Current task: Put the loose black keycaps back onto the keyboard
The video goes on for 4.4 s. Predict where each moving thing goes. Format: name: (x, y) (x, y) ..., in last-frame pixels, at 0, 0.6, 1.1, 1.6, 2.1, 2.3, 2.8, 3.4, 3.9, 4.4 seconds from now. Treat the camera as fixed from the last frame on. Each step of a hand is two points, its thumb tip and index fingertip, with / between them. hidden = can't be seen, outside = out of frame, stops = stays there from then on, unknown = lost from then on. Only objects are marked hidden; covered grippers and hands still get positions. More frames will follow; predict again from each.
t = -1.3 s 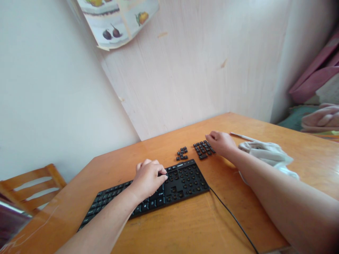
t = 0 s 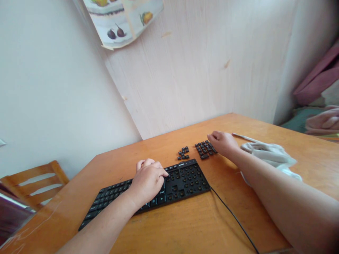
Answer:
small black keycap: hidden hidden hidden hidden hidden hidden (180, 147) (178, 147) (170, 165) (170, 172)
left hand: (161, 176)/(169, 178) (160, 176)/(168, 179) (168, 157)/(169, 157) (179, 150)/(179, 150) (184, 147)/(183, 148) (184, 147)/(183, 148) (180, 147)/(179, 148) (178, 147)/(176, 149) (170, 165)/(169, 166) (170, 173)/(170, 174)

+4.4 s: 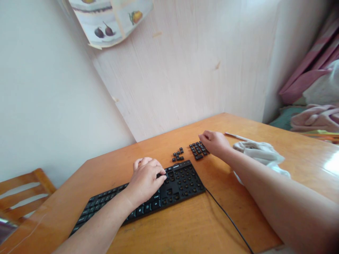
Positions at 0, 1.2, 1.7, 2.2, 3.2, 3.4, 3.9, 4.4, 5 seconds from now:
left hand: (165, 176)/(165, 177) (166, 176)/(167, 181) (166, 176)/(165, 182) (158, 178)/(167, 180) (161, 169)/(166, 170) (166, 157)/(168, 158) (180, 148)/(179, 148) stops

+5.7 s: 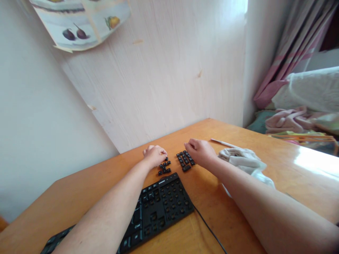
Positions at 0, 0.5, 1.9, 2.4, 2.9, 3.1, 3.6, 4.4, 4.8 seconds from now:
small black keycap: hidden hidden (167, 159) (167, 158) (167, 158) (163, 159) (154, 182) (156, 188) (157, 191)
left hand: (166, 156)/(166, 157) (166, 158)/(166, 158) (168, 161)/(166, 157) (166, 160)/(165, 158) (166, 158)/(166, 158) (163, 160)/(162, 159) (151, 184)/(152, 183) unknown
right hand: (186, 144)/(191, 152) (186, 144)/(191, 152) (186, 144)/(190, 152) (186, 144)/(190, 152) (186, 144)/(190, 152) (185, 148)/(189, 155) (180, 176)/(189, 179) (178, 185)/(189, 188) (179, 184)/(188, 188)

